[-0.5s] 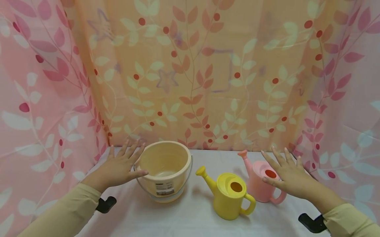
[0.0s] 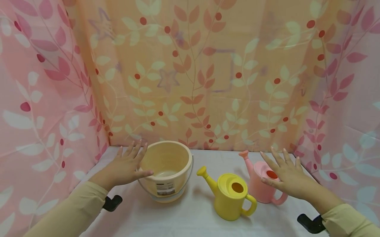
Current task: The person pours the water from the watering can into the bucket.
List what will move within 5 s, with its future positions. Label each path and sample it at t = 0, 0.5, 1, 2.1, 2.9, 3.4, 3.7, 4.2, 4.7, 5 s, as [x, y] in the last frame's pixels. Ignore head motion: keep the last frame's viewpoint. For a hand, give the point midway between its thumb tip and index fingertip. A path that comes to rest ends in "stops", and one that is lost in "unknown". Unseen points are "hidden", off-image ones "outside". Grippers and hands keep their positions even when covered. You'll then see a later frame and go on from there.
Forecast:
right hand: [262, 166] [260, 168] [261, 167] [254, 186] [249, 192] [247, 203] [248, 205] [249, 206] [247, 201] [248, 196]

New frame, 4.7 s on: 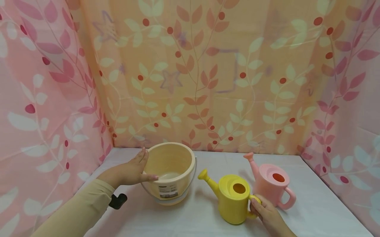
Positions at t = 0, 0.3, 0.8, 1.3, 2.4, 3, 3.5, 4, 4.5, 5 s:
yellow watering can: [234, 199] [236, 198] [238, 188] [240, 174] [222, 157] [217, 155] stops
right hand: [252, 205] [253, 200] [257, 188] [260, 176] [238, 151] [228, 146] [226, 145] [225, 145] [224, 143] [222, 144]

